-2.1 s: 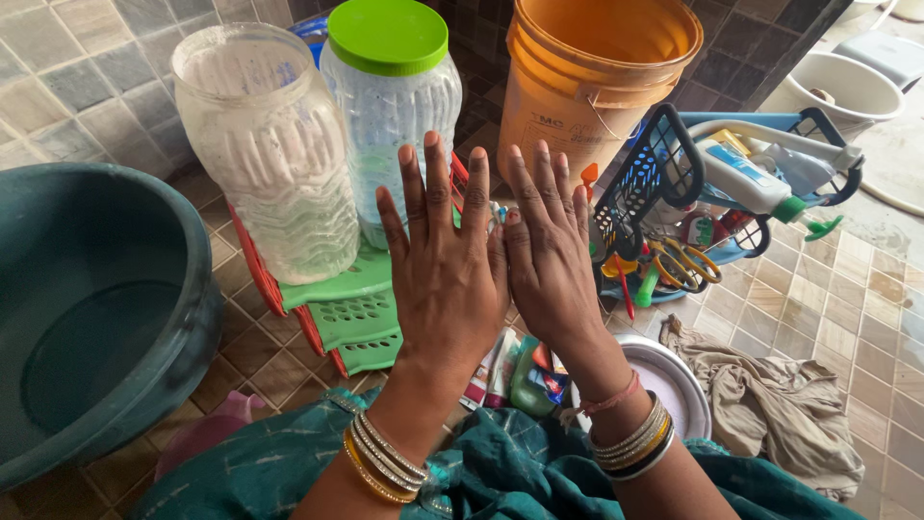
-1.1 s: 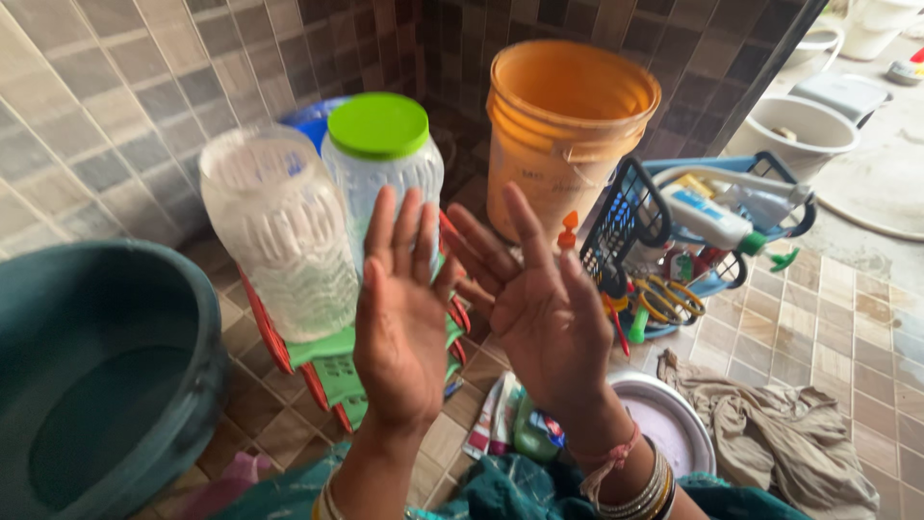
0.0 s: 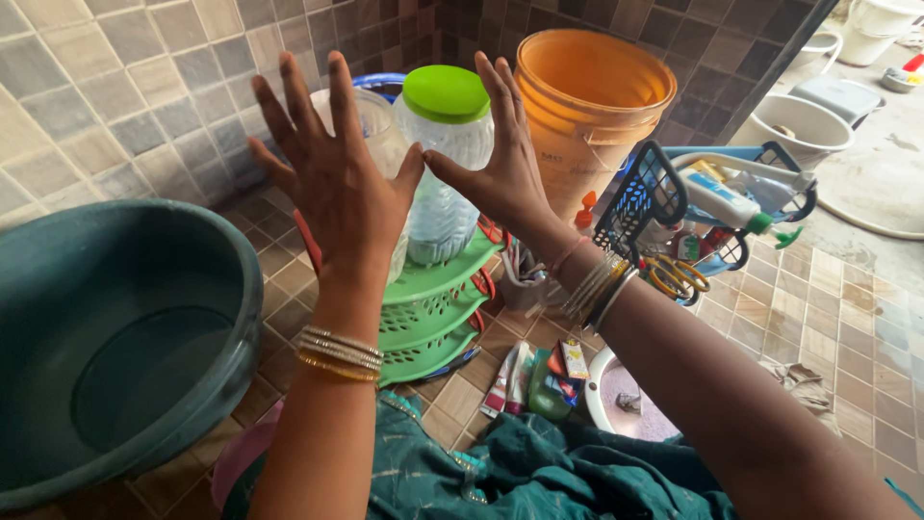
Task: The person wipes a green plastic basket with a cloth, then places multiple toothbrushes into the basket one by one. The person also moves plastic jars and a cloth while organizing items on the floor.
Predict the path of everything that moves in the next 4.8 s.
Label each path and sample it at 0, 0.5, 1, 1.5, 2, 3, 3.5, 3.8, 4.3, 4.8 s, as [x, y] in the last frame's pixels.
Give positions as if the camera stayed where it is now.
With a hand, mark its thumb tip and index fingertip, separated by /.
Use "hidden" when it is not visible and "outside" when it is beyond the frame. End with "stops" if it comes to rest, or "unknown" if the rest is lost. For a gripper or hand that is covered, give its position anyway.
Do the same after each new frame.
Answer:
clear ribbed plastic jar without lid: [378, 166] [355, 167] [362, 174] [357, 133] [548, 99] [548, 285] [536, 271] [537, 267] [519, 283] [519, 283]
clear plastic jar with green lid: [445, 166] [441, 162] [438, 157] [447, 118] [652, 99] [620, 269] [597, 250] [587, 257] [604, 273] [626, 280]
beige cloth: [801, 393] [801, 393] [801, 393] [801, 393] [801, 393] [801, 393] [801, 393] [801, 393] [801, 393] [765, 409]
left hand: [419, 150]/[331, 56] [411, 172]/[310, 100] [406, 169]/[325, 123] [418, 158]/[336, 111] [597, 135]/[523, 69] [557, 312]/[539, 285] [543, 297]/[526, 273] [548, 292]/[529, 268] [589, 303]/[585, 266] [671, 356]/[684, 340]
right hand: [431, 161]/[485, 57] [422, 188]/[493, 101] [408, 169]/[505, 81] [415, 151]/[511, 64] [599, 128]/[716, 31] [588, 297]/[647, 261] [571, 281]/[628, 252] [561, 295]/[616, 267] [585, 323]/[613, 276] [694, 390]/[721, 392]

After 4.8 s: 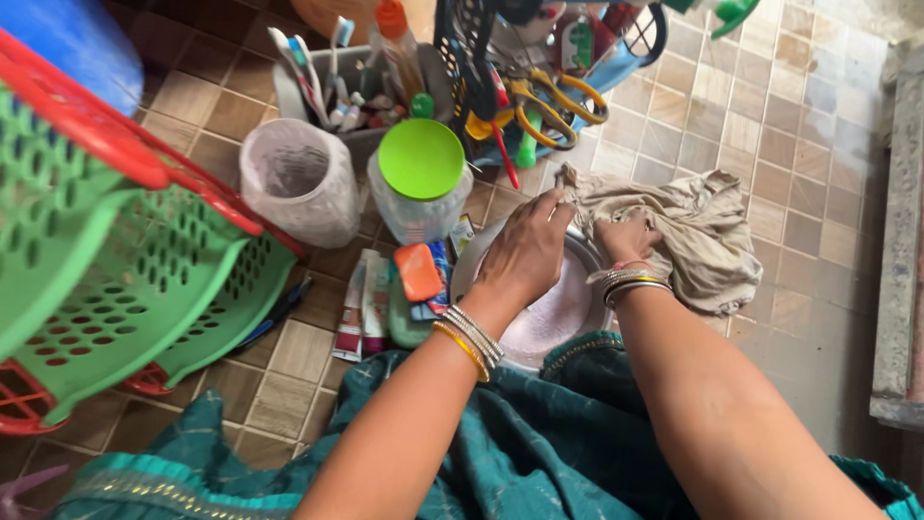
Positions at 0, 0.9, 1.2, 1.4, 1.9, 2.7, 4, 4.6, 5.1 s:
beige cloth: [681, 234] [741, 152] hidden hidden hidden hidden outside outside outside
green tiered plastic basket with red sides: [101, 260] [101, 260] [101, 260] [101, 260] [101, 260] [203, 188] [182, 213] [143, 209] [141, 198]
left hand: [553, 237]/[569, 207] [623, 206]/[630, 169] unknown
right hand: [601, 225]/[633, 215] outside/[899, 65] unknown

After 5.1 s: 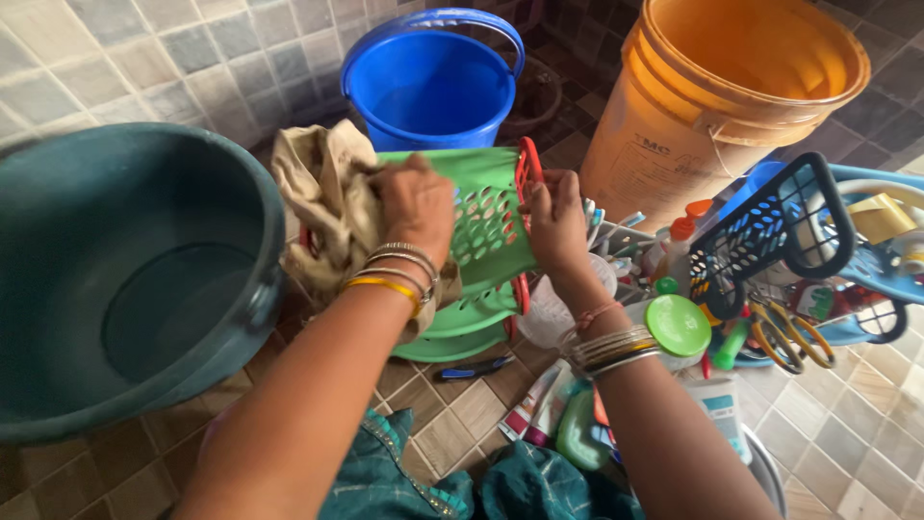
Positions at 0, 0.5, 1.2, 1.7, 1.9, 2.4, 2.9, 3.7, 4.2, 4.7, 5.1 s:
beige cloth: [335, 209] [386, 242] [349, 234] [372, 244] [503, 260] [457, 310] [458, 337] [371, 290] [439, 296] [412, 300] [415, 298]
green tiered plastic basket with red sides: [455, 238] [430, 233] [445, 229] [434, 222] [316, 166] [436, 215] [428, 222] [433, 212] [440, 203] [424, 201] [434, 201]
left hand: [426, 195]/[420, 191] [532, 183]/[531, 158] [397, 168]/[363, 133] [506, 207]/[519, 191] [483, 112]/[508, 70] [440, 212]/[422, 185] [482, 259]/[488, 253] [506, 205]/[509, 205] [459, 148]/[446, 154] [401, 179]/[402, 165] [397, 198]/[361, 170]
right hand: [534, 185]/[538, 180] [539, 187]/[541, 167] [539, 188]/[541, 167] [534, 187]/[541, 162] [514, 195]/[526, 161] [541, 189]/[543, 167] [549, 190]/[551, 171] [543, 185]/[545, 163] [537, 185]/[548, 156] [488, 229]/[507, 231] [476, 237]/[498, 211]

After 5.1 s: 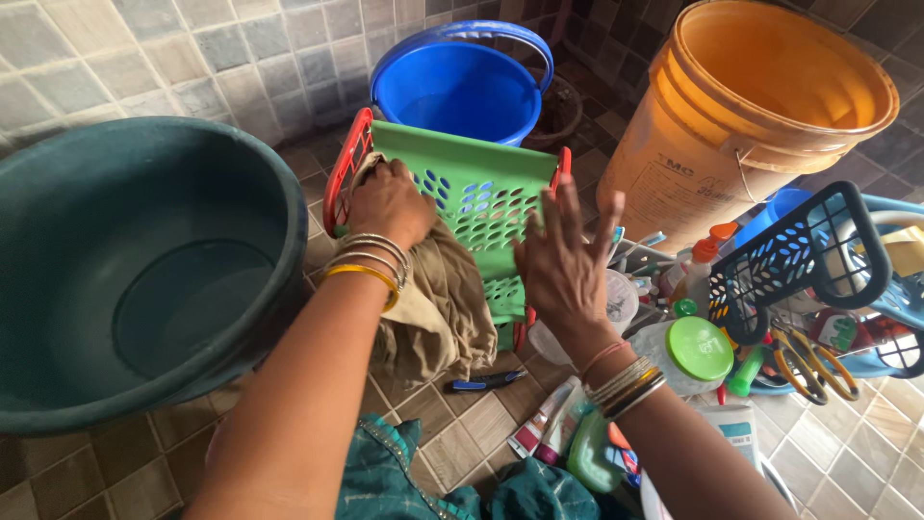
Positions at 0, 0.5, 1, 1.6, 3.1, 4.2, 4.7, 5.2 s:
beige cloth: [437, 300] [432, 311] [399, 317] [460, 304] [386, 281] [432, 310] [383, 318] [348, 255]
green tiered plastic basket with red sides: [459, 205] [439, 197] [437, 184] [473, 187] [475, 194] [484, 194] [494, 190] [499, 152]
left hand: [429, 197]/[394, 167] [432, 224]/[388, 213] [499, 227]/[483, 245] [460, 220]/[425, 203] [401, 163]/[399, 126] [390, 210]/[413, 177] [404, 233]/[396, 205] [456, 179]/[431, 146]
right hand: [512, 241]/[535, 216] [490, 255]/[509, 250] [497, 248]/[504, 239] [509, 244]/[600, 167] [432, 277]/[450, 182] [454, 293]/[462, 223] [420, 246]/[441, 235] [553, 137]/[524, 147]

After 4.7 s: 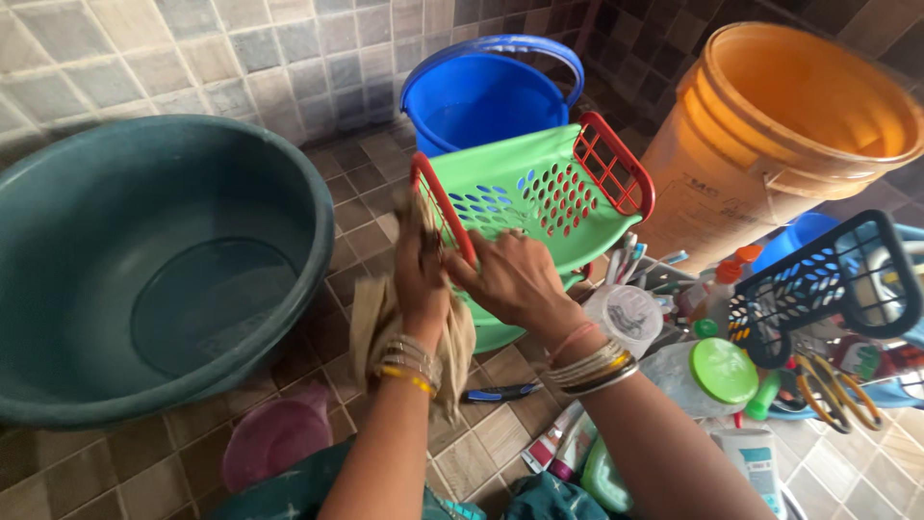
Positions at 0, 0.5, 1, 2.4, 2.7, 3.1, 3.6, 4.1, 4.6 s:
beige cloth: [404, 332] [387, 272] [391, 336] [424, 364] [508, 370] [514, 339] [511, 347] [455, 328] [475, 345]
green tiered plastic basket with red sides: [523, 209] [534, 174] [519, 225] [526, 206] [517, 206] [501, 195] [489, 207] [485, 207] [490, 213]
left hand: [428, 249]/[420, 221] [495, 200]/[472, 168] [444, 253]/[443, 231] [485, 310]/[477, 316] [489, 287]/[497, 293] [496, 243]/[480, 230] [545, 264]/[538, 257] [561, 265]/[558, 254] [449, 254]/[441, 247]
right hand: [449, 263]/[467, 252] [590, 162]/[557, 169] [575, 192]/[538, 209] [431, 224]/[462, 230] [531, 271]/[525, 204] [562, 259]/[539, 226] [553, 252]/[536, 246] [557, 255]/[529, 242] [554, 258]/[532, 250]

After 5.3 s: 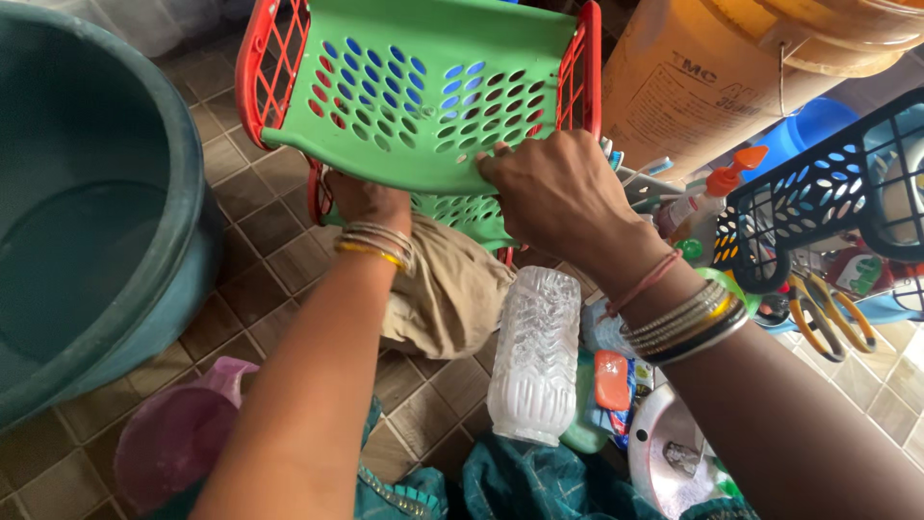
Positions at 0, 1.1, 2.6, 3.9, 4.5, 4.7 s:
beige cloth: [440, 292] [445, 289] [270, 318] [379, 345] [362, 337] [400, 345]
green tiered plastic basket with red sides: [426, 113] [446, 87] [374, 105] [481, 103] [437, 120] [463, 119]
left hand: [386, 154]/[375, 151] [438, 157]/[429, 165] [393, 209]/[380, 200] [390, 245]/[346, 234] [311, 196]/[289, 176] [389, 224]/[374, 212]
right hand: [514, 178]/[489, 162] [534, 152]/[510, 151] [365, 149]/[368, 143] [438, 147]/[478, 174] [526, 150]/[575, 70] [607, 163]/[652, 114]

